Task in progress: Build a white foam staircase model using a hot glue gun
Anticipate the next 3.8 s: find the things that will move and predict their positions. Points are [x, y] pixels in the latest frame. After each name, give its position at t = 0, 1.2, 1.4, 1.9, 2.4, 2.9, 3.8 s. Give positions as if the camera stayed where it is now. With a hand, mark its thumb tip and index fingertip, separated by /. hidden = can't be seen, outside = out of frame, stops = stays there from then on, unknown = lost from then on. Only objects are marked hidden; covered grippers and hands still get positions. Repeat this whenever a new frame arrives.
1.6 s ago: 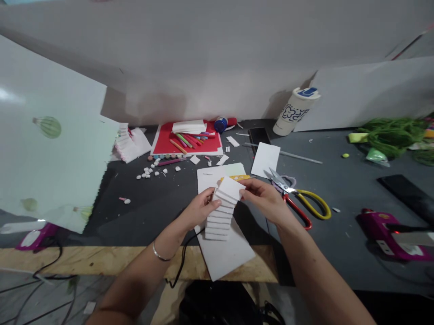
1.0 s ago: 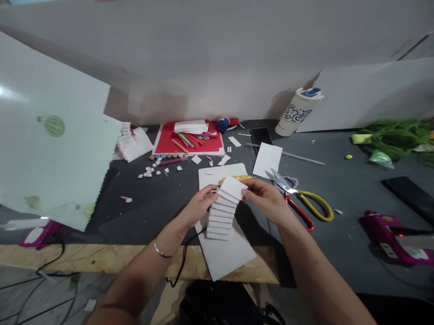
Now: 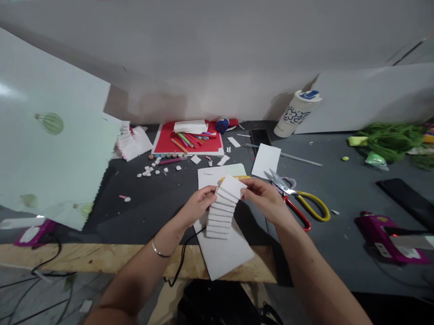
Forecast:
left hand: [222, 197]/[224, 194] [220, 193]/[222, 194] [221, 195]/[222, 194] [221, 195]/[222, 194] [221, 195]/[222, 194] [230, 191]/[225, 190] [230, 186]/[226, 191]

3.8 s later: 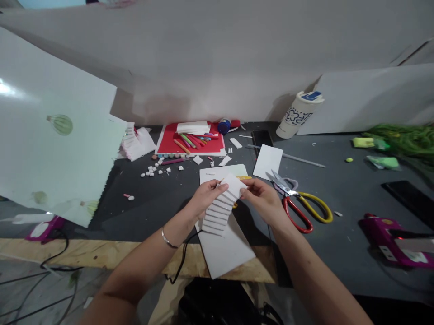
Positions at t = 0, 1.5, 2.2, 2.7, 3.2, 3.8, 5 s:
white foam staircase model: [220, 206] [220, 206] [213, 204] [201, 199] [202, 197] [203, 195] [215, 204]
yellow hot glue gun: [242, 181] [242, 181] [242, 181] [242, 181] [235, 185] [251, 175] [246, 189]
left hand: [231, 186]/[227, 190] [233, 189]/[223, 192] [224, 186]/[218, 190] [205, 178]/[201, 182] [203, 178]/[199, 179] [204, 177]/[201, 178] [214, 191]/[211, 187]
right hand: [239, 189]/[239, 185] [238, 188]/[237, 185] [248, 179]/[243, 179] [235, 191]/[239, 195] [234, 198]/[236, 188] [255, 185]/[253, 174] [242, 194]/[237, 199]

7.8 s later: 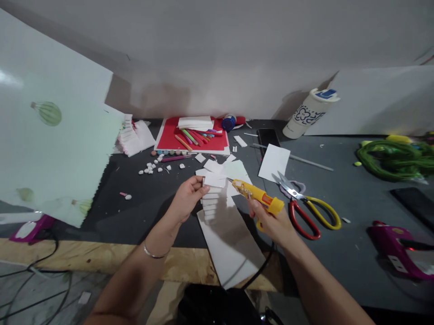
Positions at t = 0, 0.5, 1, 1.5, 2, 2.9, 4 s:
white foam staircase model: [215, 198] [191, 187] [189, 184] [195, 190] [217, 206] [228, 216] [228, 216]
yellow hot glue gun: [258, 197] [256, 188] [257, 193] [266, 181] stops
small white foam step piece: [213, 166] [213, 166] [213, 166] [210, 162] [238, 177] [236, 187] [235, 187]
left hand: [214, 188]/[210, 183] [187, 172]/[186, 170] [182, 171]/[185, 166] [189, 174]/[191, 171] [215, 188]/[216, 182] [231, 199]/[231, 190] [232, 200]/[232, 191]
right hand: [248, 201]/[253, 216] [247, 196]/[257, 198] [250, 196]/[256, 191] [219, 166]/[218, 168] [243, 184]/[250, 184] [245, 186]/[242, 181] [243, 186]/[240, 181]

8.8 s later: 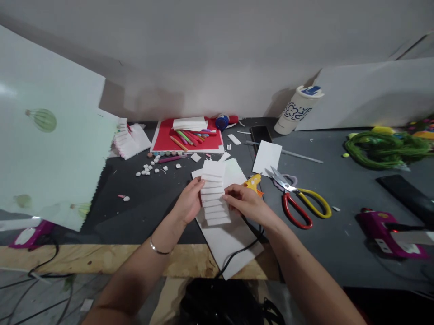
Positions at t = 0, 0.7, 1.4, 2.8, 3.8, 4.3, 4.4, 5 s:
white foam staircase model: [214, 194] [208, 182] [180, 197] [142, 247] stops
small white foam step piece: [214, 168] [211, 153] [195, 171] [188, 180] [188, 180] [188, 180] [188, 180] hidden
scissors with red and yellow handles: [295, 194] [295, 194] [294, 194] [330, 204] [241, 244] [294, 226] [291, 224] [223, 239]
large foam board with green balloon print: [47, 127] [47, 127] [47, 127] outside hidden hidden hidden hidden
left hand: [210, 180]/[209, 180] [208, 182]/[204, 178] [182, 189]/[177, 183] [112, 175]/[110, 176] [106, 207]/[100, 202] [89, 181]/[68, 171] [88, 179]/[73, 166] [144, 196]/[146, 192]
right hand: [221, 197]/[224, 199] [240, 178]/[239, 180] [274, 182]/[273, 181] [308, 203]/[314, 190] [223, 242]/[219, 212] [277, 227]/[259, 206] [275, 229]/[261, 210] [212, 245]/[208, 215]

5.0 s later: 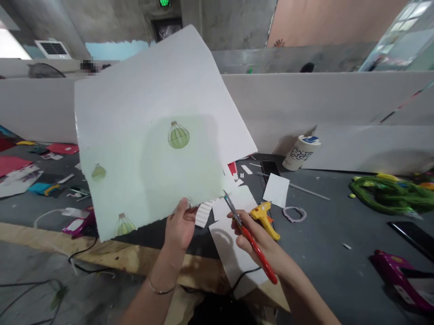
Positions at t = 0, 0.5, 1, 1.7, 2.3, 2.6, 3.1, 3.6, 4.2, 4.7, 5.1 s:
scissors with red and yellow handles: [244, 231] [242, 230] [241, 232] [240, 235] [241, 237] [243, 238] [242, 239] [243, 237] [242, 237] [259, 251] [277, 265]
large foam board with green balloon print: [157, 129] [148, 122] [156, 123] [161, 125] [160, 125] [163, 125] [166, 125] [164, 126] [167, 126] [158, 91] [257, 99]
left hand: [187, 196]/[186, 195] [192, 203]/[190, 199] [193, 203]/[189, 196] [192, 205]/[188, 197] [192, 205]/[189, 202] [195, 207]/[194, 208] [195, 209]/[190, 203] [196, 212]/[191, 203] [195, 211]/[189, 204] [174, 189]/[162, 181] [186, 172]/[180, 160]
right hand: [234, 239]/[229, 221] [231, 230]/[226, 224] [230, 235]/[226, 227] [227, 237]/[228, 229] [229, 239]/[229, 232] stops

